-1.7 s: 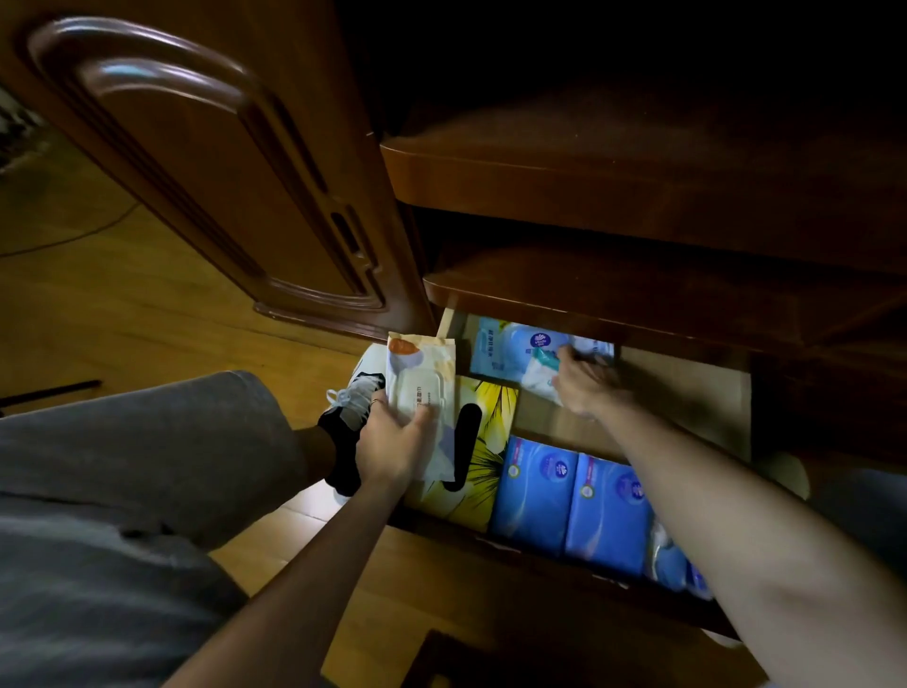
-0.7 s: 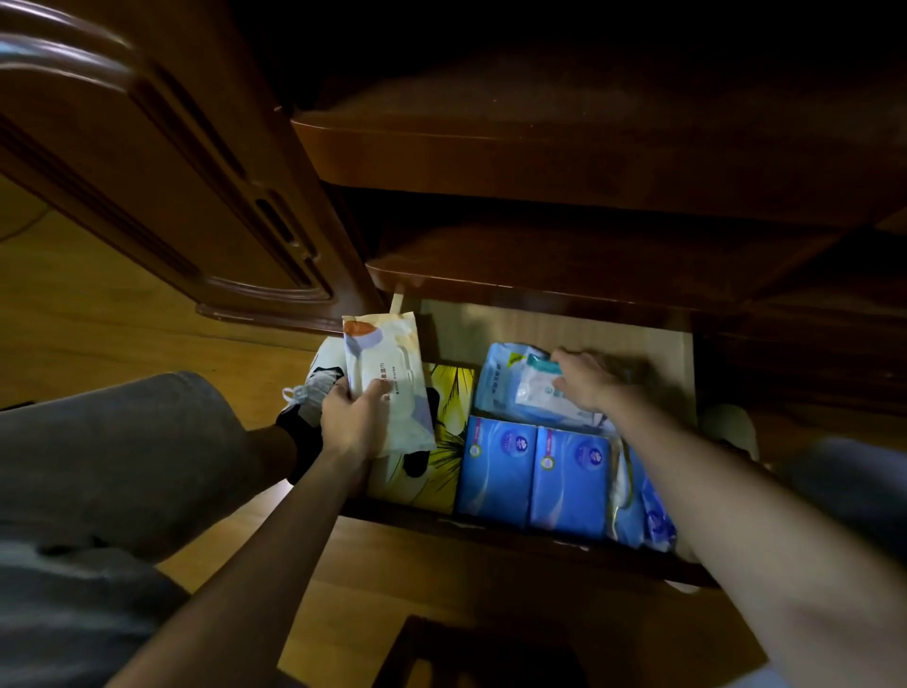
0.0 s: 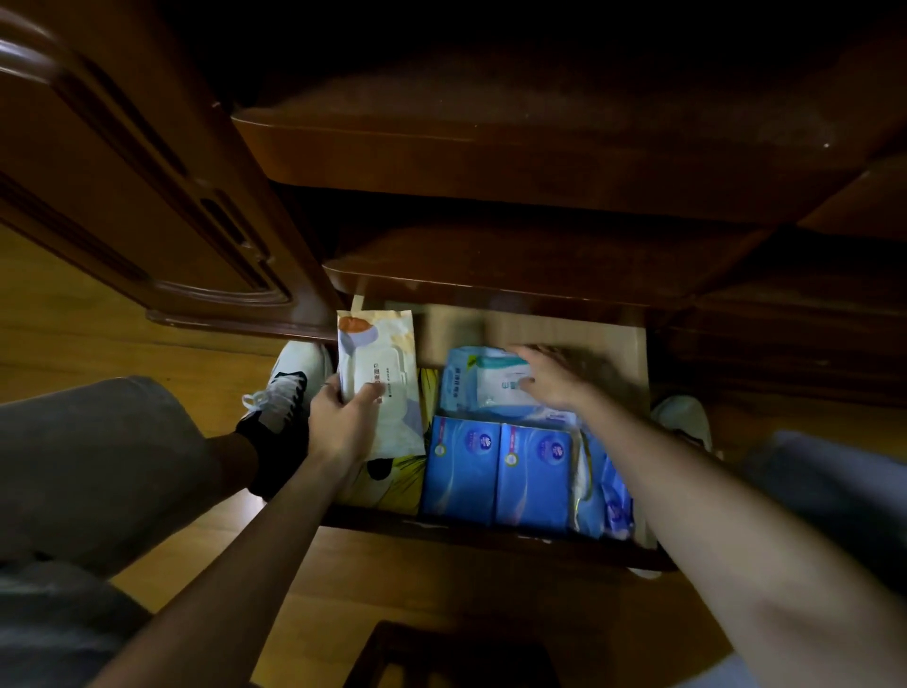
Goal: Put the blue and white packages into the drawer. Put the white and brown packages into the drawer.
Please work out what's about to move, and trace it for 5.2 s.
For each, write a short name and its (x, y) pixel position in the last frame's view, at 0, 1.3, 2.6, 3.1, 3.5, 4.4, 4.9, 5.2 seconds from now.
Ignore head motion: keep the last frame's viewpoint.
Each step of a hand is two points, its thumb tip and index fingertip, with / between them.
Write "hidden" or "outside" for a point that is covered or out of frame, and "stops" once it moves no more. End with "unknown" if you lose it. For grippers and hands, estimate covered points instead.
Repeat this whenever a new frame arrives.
cream wet wipes pack with orange corner: (381, 383) (497, 362) hidden hidden hidden hidden hidden hidden
large light blue wipes pack: (499, 386) (548, 401) (548, 401) (548, 401) (548, 401) (548, 401) (548, 401) hidden
small white and teal wipes pack: (507, 382) (566, 391) (473, 390) (480, 398) stops
cream and lilac wet wipes pack with orange corner: hidden hidden hidden outside outside hidden hidden (505, 344)
pocket tissue pack with red and black pattern: hidden hidden hidden outside outside outside hidden (612, 375)
white and yellow pocket tissue pack: hidden hidden hidden outside outside outside hidden (636, 435)
left hand: (379, 383)/(368, 376) (487, 371)/(486, 371) (423, 423)/(405, 377) (426, 190)/(456, 142) unknown
right hand: (522, 379)/(508, 350) (532, 350)/(534, 346) (478, 405)/(476, 364) (635, 196)/(615, 191) outside outside unknown

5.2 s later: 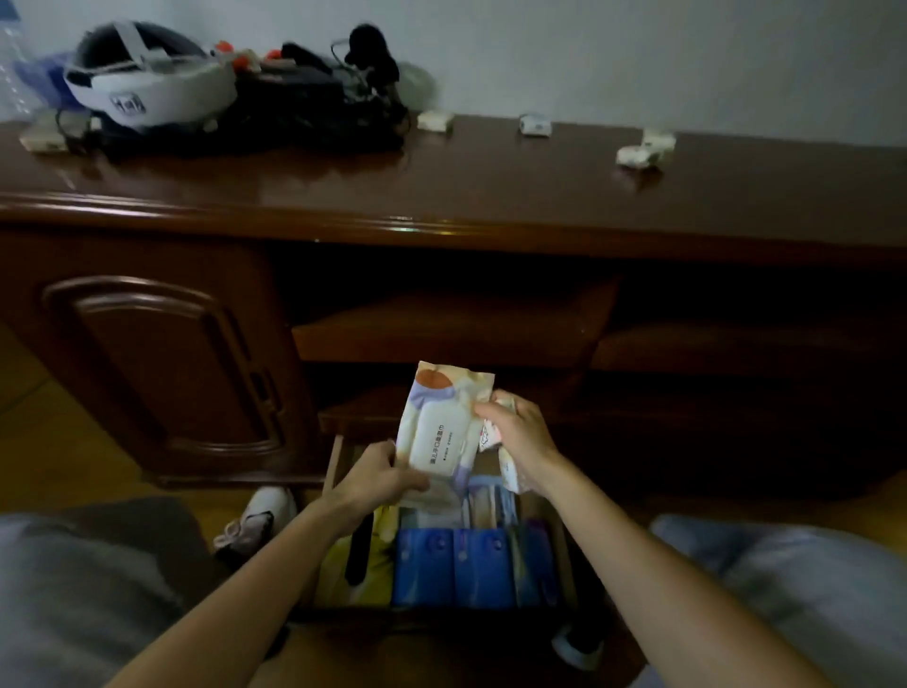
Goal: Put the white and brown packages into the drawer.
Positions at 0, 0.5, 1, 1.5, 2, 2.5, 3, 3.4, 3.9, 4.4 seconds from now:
small white and teal wipes pack: (432, 514) (432, 514) (436, 501) (513, 474) (530, 466) (462, 454) (377, 478) (373, 464) (381, 461) (446, 483)
cream and lilac wet wipes pack with orange corner: (441, 430) (377, 503) (376, 490) (442, 492) (467, 500) (435, 496) stops
pocket tissue pack with red and black pattern: (490, 433) hidden hidden hidden hidden hidden (421, 503) (404, 484) (408, 482) hidden
white and yellow pocket tissue pack: (510, 467) hidden hidden hidden hidden hidden (445, 515) (420, 501) (425, 497) hidden
left hand: (427, 487)/(420, 460) (370, 493)/(368, 490) (367, 478)/(360, 477) (448, 464)/(448, 471) (461, 494)/(464, 469) (443, 457)/(443, 453) (346, 469)/(341, 470) (326, 486)/(319, 483) (345, 502)/(344, 483) (364, 499)/(346, 490)
right hand: (473, 408)/(472, 420) (438, 511)/(435, 485) (453, 508)/(451, 476) (526, 486)/(528, 468) (539, 481)/(552, 465) (480, 471)/(475, 459) (394, 483)/(400, 492) (385, 465)/(390, 466) (389, 465)/(392, 465) (474, 470)/(470, 477)

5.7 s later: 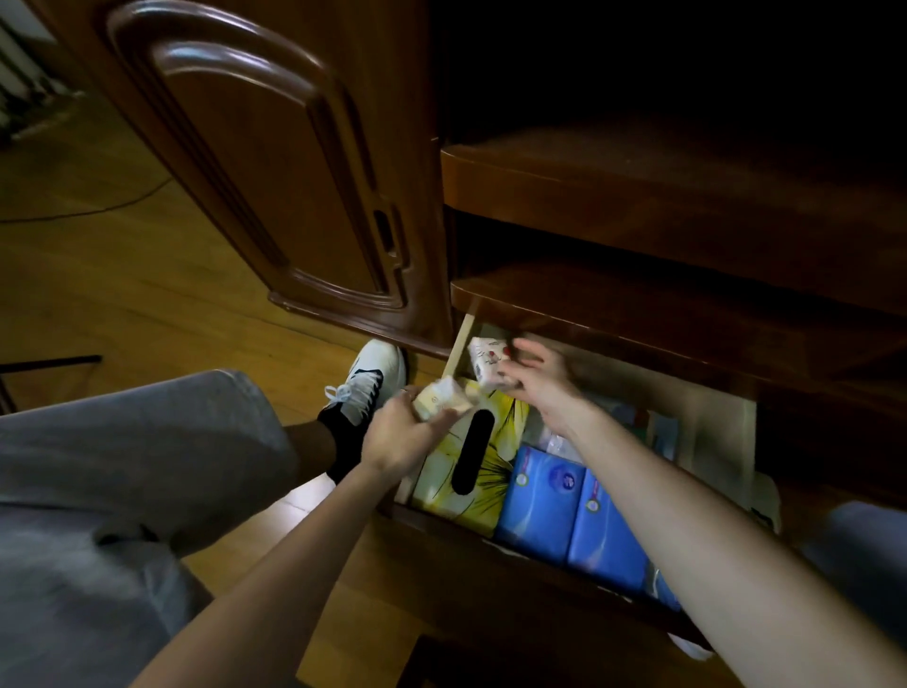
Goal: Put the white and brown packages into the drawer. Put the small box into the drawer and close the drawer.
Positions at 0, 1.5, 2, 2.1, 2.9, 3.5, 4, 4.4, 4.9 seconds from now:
white and yellow pocket tissue pack: (442, 400) (515, 378) stops
right hand: (498, 368)/(509, 344) (514, 377)/(531, 368) (555, 374)/(568, 366) (567, 387)/(583, 390) unknown

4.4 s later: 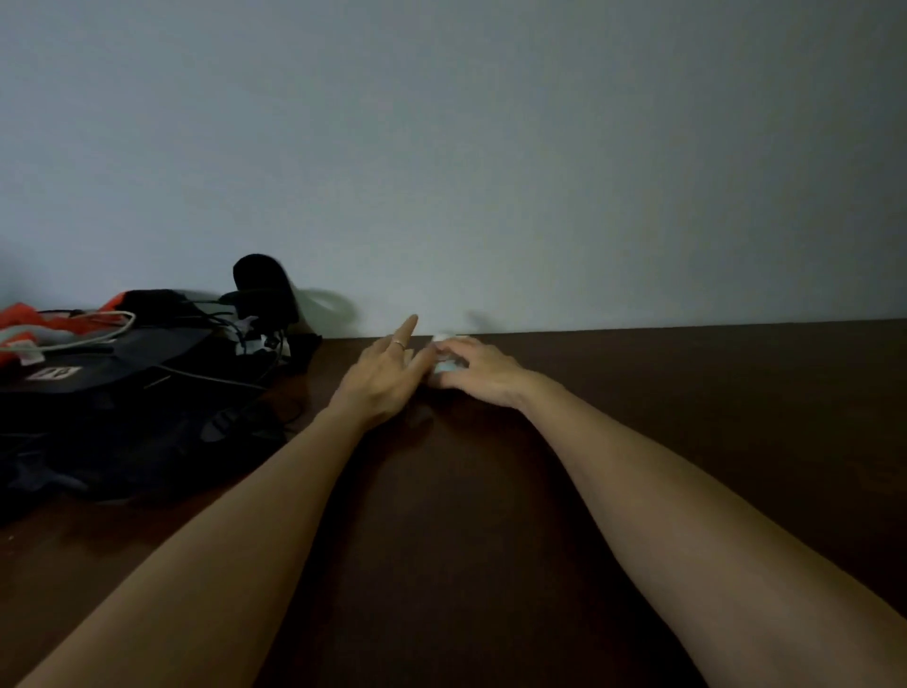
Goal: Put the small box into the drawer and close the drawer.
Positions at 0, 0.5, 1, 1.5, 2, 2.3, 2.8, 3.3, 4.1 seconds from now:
pale blue pocket tissue pack with red dot: (445, 365) (434, 461) outside outside outside outside outside outside outside
white and yellow pocket tissue pack: (451, 342) (486, 457) outside outside outside outside outside outside outside
left hand: (436, 349)/(413, 318) (428, 459)/(409, 433) outside outside outside outside outside outside outside
right hand: (425, 379)/(432, 345) (455, 511)/(472, 429) outside outside outside outside outside outside outside

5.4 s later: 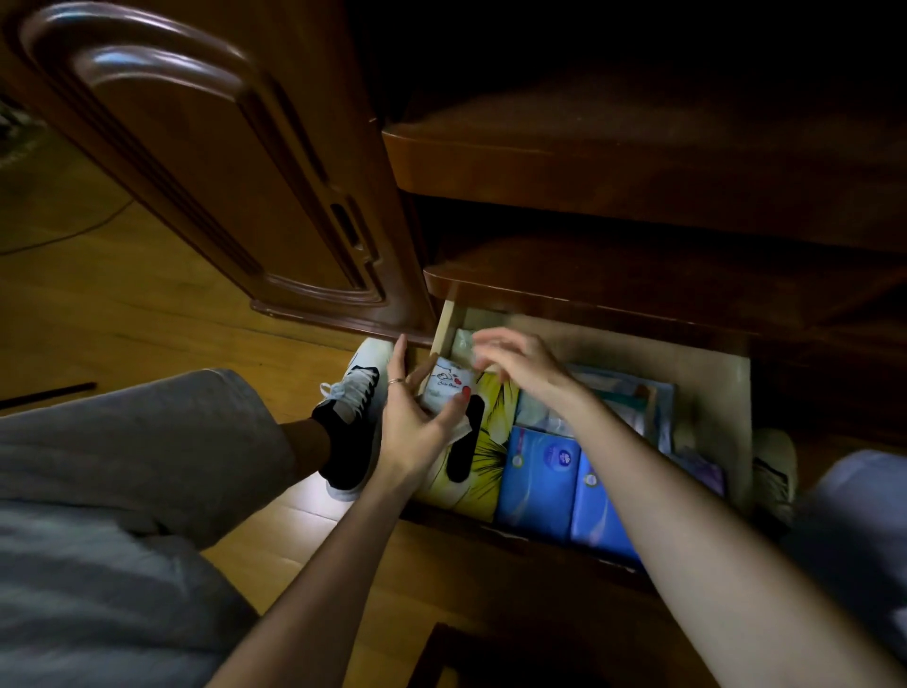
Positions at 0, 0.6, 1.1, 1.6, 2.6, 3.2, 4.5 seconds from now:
pale blue pocket tissue pack with red dot: (448, 386) (511, 359) (468, 345) (468, 348) (468, 348) (468, 348) hidden
cream pocket tissue pack: (456, 427) (403, 433) (413, 415) (436, 384) (495, 350) (502, 365) hidden
wooden drawer: (584, 443) (584, 443) (584, 443) (584, 443) (584, 443) (584, 443) (602, 341)
left hand: (464, 401)/(411, 341) (421, 413)/(428, 409) (419, 402)/(415, 403) (429, 384)/(413, 385) (435, 404)/(431, 381) (538, 515)/(524, 471) (530, 338)/(543, 275)
right hand: (474, 349)/(469, 345) (522, 349)/(524, 339) (477, 353)/(484, 327) (486, 340)/(491, 323) (486, 360)/(490, 332) (562, 403)/(564, 395) (683, 363)/(693, 305)

